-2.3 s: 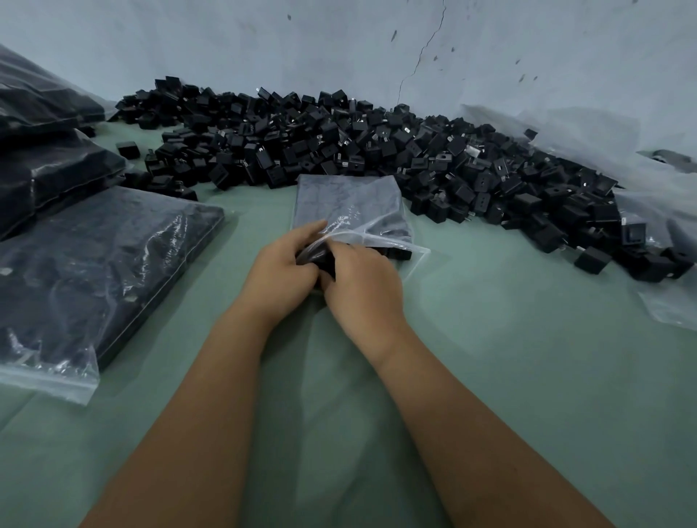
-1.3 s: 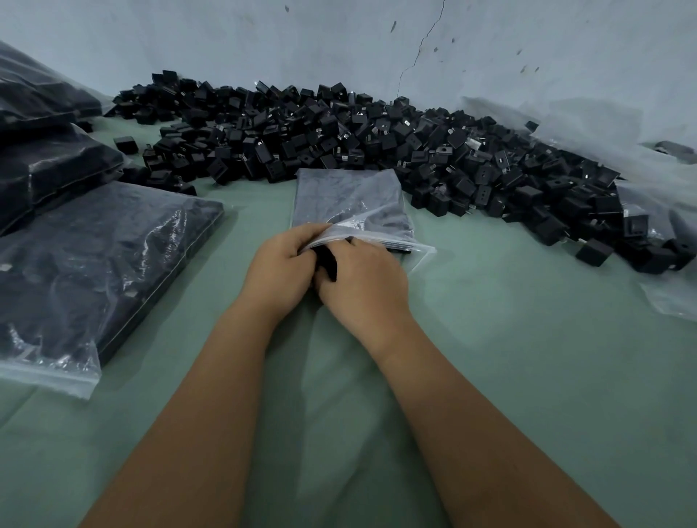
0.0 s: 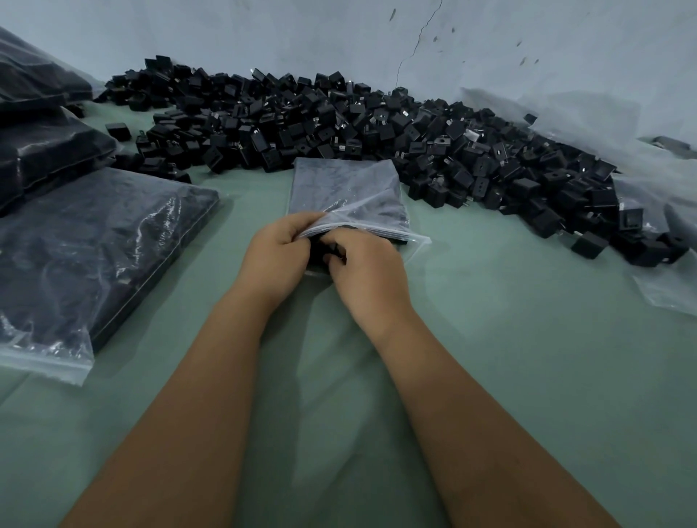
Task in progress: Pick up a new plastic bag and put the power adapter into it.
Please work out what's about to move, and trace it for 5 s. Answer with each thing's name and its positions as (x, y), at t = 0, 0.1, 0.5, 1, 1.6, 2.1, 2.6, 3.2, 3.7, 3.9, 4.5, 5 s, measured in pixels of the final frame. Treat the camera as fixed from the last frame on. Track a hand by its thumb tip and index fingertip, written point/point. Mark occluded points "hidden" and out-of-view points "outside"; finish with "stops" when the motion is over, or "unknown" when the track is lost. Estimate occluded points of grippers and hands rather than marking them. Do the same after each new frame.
black power adapter: (589, 245) (589, 245) (589, 245) (538, 234) (478, 220) (364, 259) (347, 250) (354, 250) stops
black power adapter: (435, 196) (435, 196) (435, 196) (435, 196) (435, 196) (435, 196) (435, 196) (435, 196) (449, 210) (453, 217) (387, 254) (380, 245)
left hand: (302, 251)/(337, 219) (309, 248)/(340, 222) (318, 245)/(331, 206) (350, 251)/(374, 223) (341, 232)/(349, 216) (329, 219)/(339, 215) (323, 241)/(340, 227) (340, 251)/(366, 233) (361, 249)/(367, 236) (361, 246)/(367, 234) (352, 223)/(358, 222) (358, 250)/(361, 231)
right hand: (330, 251)/(316, 232) (332, 251)/(312, 228) (426, 200)/(412, 208) (528, 239)/(556, 223) (460, 228)/(481, 203) (356, 266)/(365, 256) (359, 251)/(353, 248) (465, 216)/(459, 185) (442, 226)/(444, 208) (439, 227)/(453, 218) (378, 264)/(397, 252) (402, 269)/(384, 257)

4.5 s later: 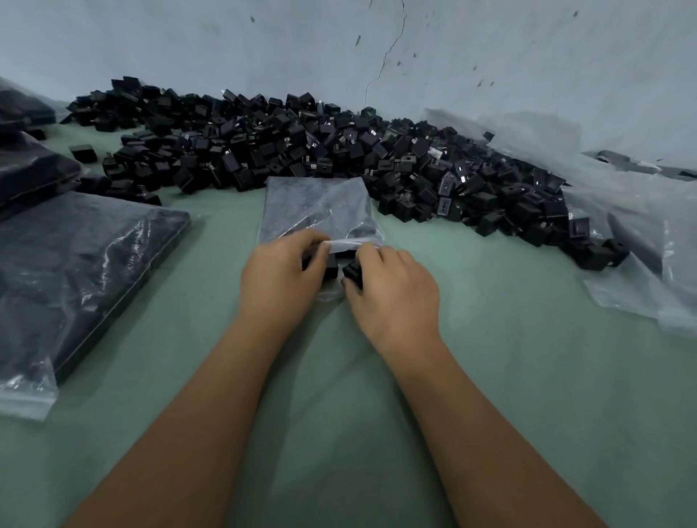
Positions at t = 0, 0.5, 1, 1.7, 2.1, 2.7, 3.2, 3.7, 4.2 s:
black power adapter: (423, 212) (423, 212) (423, 212) (423, 212) (423, 212) (417, 211) (423, 227) (381, 274) (373, 285)
left hand: (322, 241)/(329, 240) (330, 266)/(332, 248) (328, 266)/(332, 252) (327, 265)/(327, 269) (341, 276)/(352, 253) (354, 272)/(363, 268) (356, 270)/(366, 265) (349, 256)/(357, 253) (341, 280)/(360, 256)
right hand: (350, 279)/(367, 267) (373, 282)/(355, 272) (354, 291)/(349, 275) (351, 265)/(376, 254) (389, 246)/(385, 237) (411, 224)/(428, 198) (402, 226)/(423, 206) (355, 273)/(370, 269) (369, 290)/(389, 280)

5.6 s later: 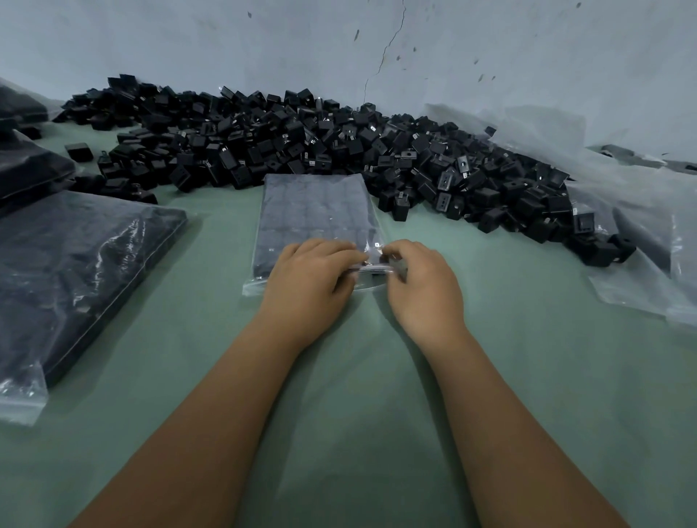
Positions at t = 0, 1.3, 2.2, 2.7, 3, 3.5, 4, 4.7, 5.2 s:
clear zip bag of adapters: (316, 222) (322, 224) (332, 231) (325, 227) (324, 225) (326, 227) (328, 227) (326, 221) (316, 216)
black power adapter: (489, 221) (489, 221) (467, 225) (397, 261) (372, 274) (353, 273) (346, 279) hidden hidden
left hand: (351, 271)/(363, 252) (362, 263)/(372, 230) (379, 277)/(392, 241) (352, 284)/(356, 264) (327, 250)/(335, 246) (339, 265)/(345, 241) (332, 263)/(337, 240) (333, 256)/(345, 223) (334, 252)/(350, 223)
right hand: (393, 267)/(382, 247) (424, 251)/(418, 227) (458, 229)/(473, 202) (380, 267)/(396, 230) (356, 286)/(367, 261) (366, 267)/(368, 272) (360, 286)/(343, 267) (342, 259)/(333, 262) unknown

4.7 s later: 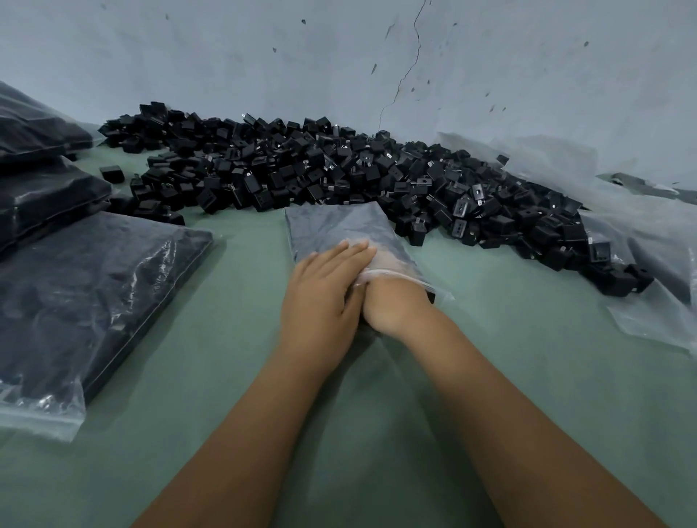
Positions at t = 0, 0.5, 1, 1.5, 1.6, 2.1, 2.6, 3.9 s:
black power adapter: (417, 234) (417, 234) (417, 234) (417, 234) (417, 234) (417, 234) (438, 245) (462, 251)
left hand: (356, 281)/(368, 249) (358, 278)/(373, 249) (363, 274)/(372, 250) (361, 272)/(374, 250) (364, 272)/(376, 254) (363, 280)/(378, 288) (363, 283)/(368, 297) (367, 290)/(381, 278)

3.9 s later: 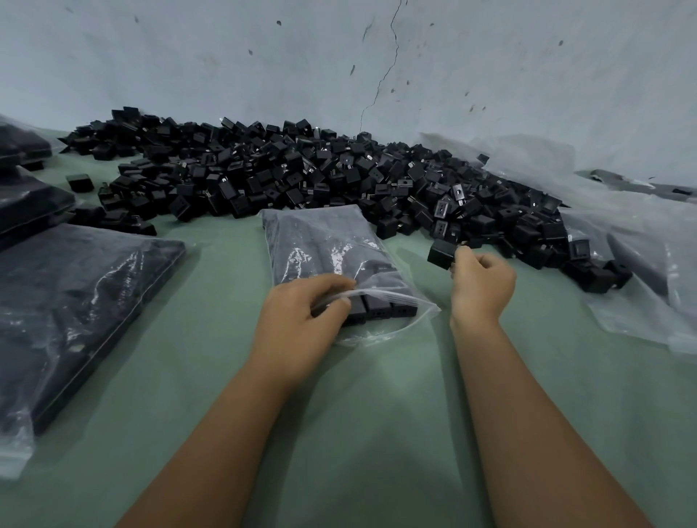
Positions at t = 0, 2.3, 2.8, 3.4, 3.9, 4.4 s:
black power adapter: hidden hidden hidden hidden (384, 222) (438, 261)
left hand: (343, 299)/(359, 286) (273, 225)/(284, 222) (309, 256)/(323, 236) (300, 258)/(313, 235) (294, 244)/(309, 231) (300, 252)/(312, 242)
right hand: (461, 262)/(457, 276) (299, 242)/(311, 217) (352, 323)/(343, 320) (362, 202)/(347, 181) (380, 230)/(377, 213) (428, 259)/(421, 238)

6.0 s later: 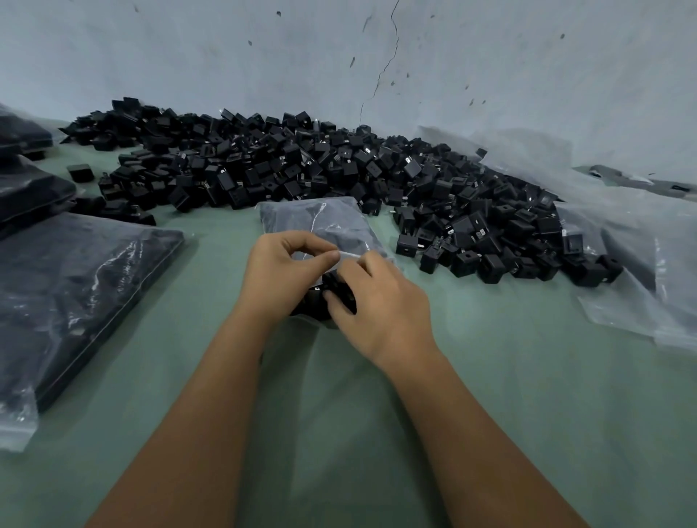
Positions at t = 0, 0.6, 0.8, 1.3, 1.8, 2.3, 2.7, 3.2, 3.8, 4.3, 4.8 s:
clear zip bag of adapters: (325, 240) (326, 239) (325, 240) (326, 238) (327, 242) (322, 240) (329, 261) (330, 263) (326, 262) stops
left hand: (336, 254)/(337, 253) (334, 253)/(335, 250) (334, 251)/(333, 249) (347, 261)/(346, 258) (363, 268)/(355, 265) (366, 273)/(361, 269) (271, 206)/(297, 219) (237, 218)/(266, 211) (251, 218)/(274, 217) (265, 223)/(280, 220) (269, 229)/(281, 217)
right hand: (331, 293)/(341, 273) (345, 292)/(347, 302) (343, 293)/(352, 311) (351, 284)/(359, 299) (334, 284)/(334, 287) (343, 276)/(336, 281) (317, 240)/(325, 242) (319, 234)/(330, 237) (310, 231)/(330, 224) (305, 227)/(316, 222) (317, 295)/(321, 253)

